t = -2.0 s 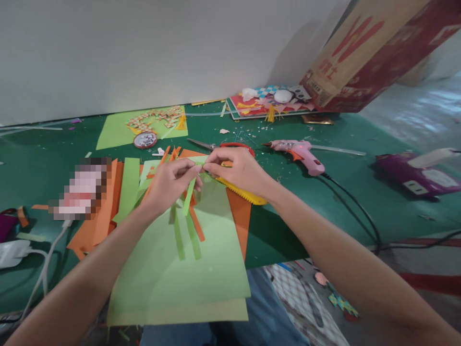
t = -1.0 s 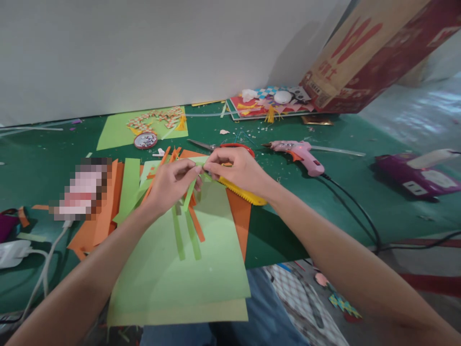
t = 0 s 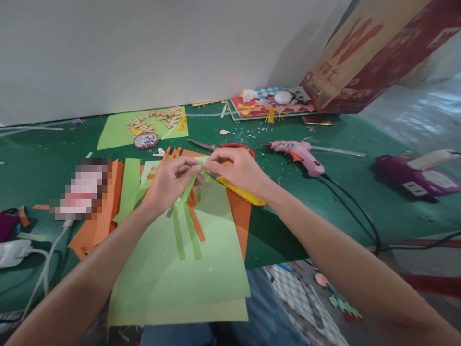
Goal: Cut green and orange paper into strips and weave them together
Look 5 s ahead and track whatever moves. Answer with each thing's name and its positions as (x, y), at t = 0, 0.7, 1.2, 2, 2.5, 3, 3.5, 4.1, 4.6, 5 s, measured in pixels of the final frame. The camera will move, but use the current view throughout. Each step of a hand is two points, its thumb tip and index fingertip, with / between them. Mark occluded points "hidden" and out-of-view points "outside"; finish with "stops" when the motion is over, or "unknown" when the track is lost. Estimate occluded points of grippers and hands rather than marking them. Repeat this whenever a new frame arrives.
green paper strip: (189, 186) (194, 187) (201, 165) (208, 151) (199, 168) (181, 131) (188, 132) (188, 134) (190, 139) (193, 144)
orange paper strip: hidden hidden hidden hidden hidden (182, 172) (180, 173) (202, 141) (220, 139) (228, 136)
left hand: (203, 166)/(201, 170) (208, 171)/(205, 180) (201, 163)/(199, 169) (194, 168)/(194, 166) (196, 162)/(195, 167) (160, 136)/(162, 147) (164, 136)/(164, 148) (163, 135)/(163, 148) (174, 148)/(177, 149) (177, 151)/(183, 152)
right hand: (203, 163)/(210, 172) (205, 160)/(212, 166) (201, 168)/(210, 176) (213, 152)/(217, 161) (201, 166)/(208, 175) (200, 172)/(195, 180) (202, 175)/(189, 184) (217, 149)/(215, 143) (231, 135)/(232, 129) (240, 132)/(241, 127)

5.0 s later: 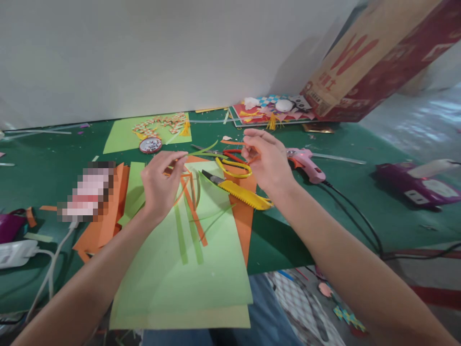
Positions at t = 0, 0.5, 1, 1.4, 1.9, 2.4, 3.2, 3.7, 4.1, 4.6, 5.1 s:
green paper strip: (200, 151) (207, 154) (207, 164) (206, 165) (209, 158) (207, 161) (197, 169) (208, 171) (209, 170) (207, 158) (207, 170)
orange paper strip: (233, 143) (215, 157) (216, 167) (215, 174) (216, 180) (215, 183) (206, 173) (203, 171) (199, 183) (196, 178) (201, 191)
left hand: (185, 157)/(190, 158) (192, 163)/(199, 164) (200, 171)/(207, 173) (201, 173)/(202, 178) (200, 177)/(200, 181) (207, 167)/(193, 168) (206, 169)/(195, 164) (196, 175)/(196, 159) (196, 171)/(203, 160) (202, 165)/(202, 157) (205, 161)/(202, 158)
right hand: (244, 140)/(246, 135) (226, 152)/(227, 150) (214, 160)/(216, 160) (210, 163)/(212, 161) (207, 169)/(208, 166) (203, 174)/(200, 152) (207, 174)/(209, 180) (211, 164)/(216, 174) (212, 163)/(216, 173) (215, 160)/(218, 168) (209, 165)/(215, 175)

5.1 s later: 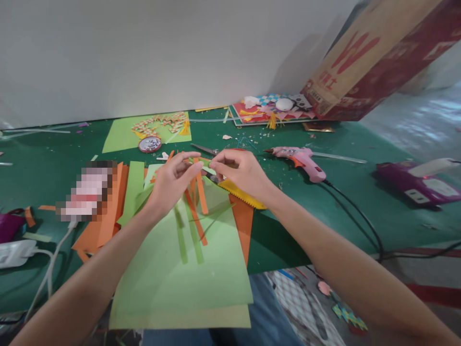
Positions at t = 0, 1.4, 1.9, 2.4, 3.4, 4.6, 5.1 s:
green paper strip: (207, 169) (204, 166) (205, 166) (204, 165) (196, 165) (160, 129) (160, 124)
orange paper strip: (201, 190) (194, 192) (193, 191) (191, 189) (183, 184) (154, 163) (153, 167)
left hand: (204, 160)/(202, 157) (204, 171)/(211, 160) (206, 168)/(208, 162) (210, 166)/(203, 165) (194, 159)/(190, 167) (147, 147)/(146, 147) (145, 146)/(143, 144)
right hand: (209, 164)/(214, 174) (208, 167)/(213, 177) (207, 169)/(212, 179) (206, 168)/(209, 178) (201, 167)/(204, 178) (184, 187)/(179, 186) (175, 172)/(177, 176)

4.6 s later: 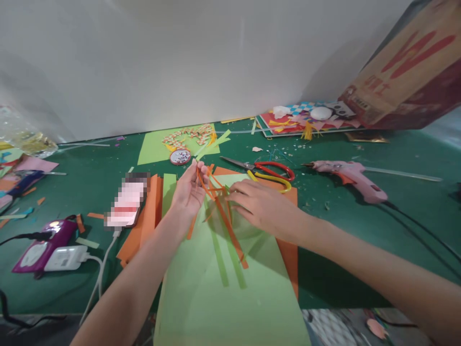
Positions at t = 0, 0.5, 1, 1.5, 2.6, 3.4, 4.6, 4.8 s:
green paper strip: (210, 145) (211, 141) (235, 169) (241, 169) (240, 174) (261, 195) (259, 197) (259, 199)
orange paper strip: (202, 178) (202, 183) (214, 196) (216, 195) (222, 195) (233, 202) (230, 203) (230, 205)
orange paper strip: (217, 189) (217, 187) (261, 136) (263, 149) (263, 165) (255, 176) (243, 181) (237, 196)
left hand: (194, 162)/(197, 163) (193, 162)/(196, 161) (220, 166)/(221, 171) (223, 168)/(226, 171) (220, 170)/(227, 171) (243, 178)/(246, 182) stops
right hand: (233, 204)/(225, 201) (219, 187)/(219, 190) (283, 139)/(283, 148) (280, 147)/(279, 155) (280, 160)/(277, 166) (249, 182)/(245, 179) (246, 179)/(259, 196) (244, 180)/(254, 196)

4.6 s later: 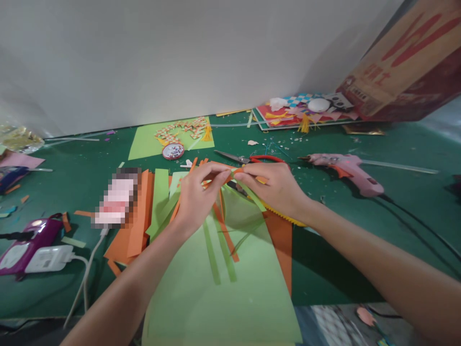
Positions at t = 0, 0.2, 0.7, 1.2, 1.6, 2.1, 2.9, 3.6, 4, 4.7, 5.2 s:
green paper strip: (249, 193) (249, 195) (244, 177) (242, 176) (241, 177) (240, 175) (237, 171) stops
orange paper strip: (232, 175) (225, 191) (224, 190) (221, 193) (219, 193) (217, 193) (222, 192) (224, 195) (223, 197) (226, 192) (227, 199)
left hand: (230, 171)/(233, 178) (232, 172)/(234, 179) (227, 168)/(227, 173) (229, 167)/(227, 173) (228, 166)/(227, 174) (226, 166)/(225, 172) (233, 170)/(231, 177) (231, 173)/(240, 173) (229, 173)/(236, 172) (231, 173)/(232, 166) (232, 177)/(237, 169)
right hand: (235, 173)/(249, 191) (234, 175)/(245, 191) (234, 178)/(227, 163) (233, 179)/(224, 165) (234, 180)/(221, 167) (235, 178)/(222, 168) (237, 174)/(234, 179) (236, 174)/(239, 184) (234, 178)/(237, 185) (232, 175)/(240, 181) (228, 181)/(242, 185)

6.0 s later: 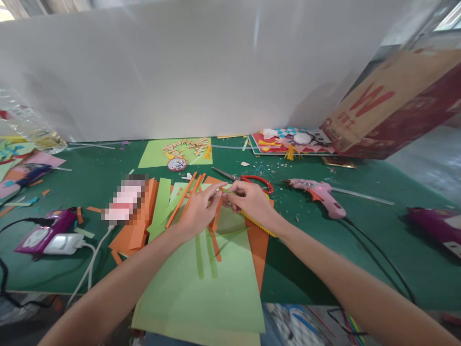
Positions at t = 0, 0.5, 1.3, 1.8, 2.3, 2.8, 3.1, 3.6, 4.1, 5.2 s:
right hand: (221, 195)/(231, 200) (222, 195)/(233, 198) (226, 195)/(233, 200) (227, 196)/(231, 200) (229, 193)/(231, 197) (228, 190)/(227, 190) (229, 190)/(222, 190) (230, 191)/(220, 192) (230, 191)/(221, 190) (228, 191)/(226, 191)

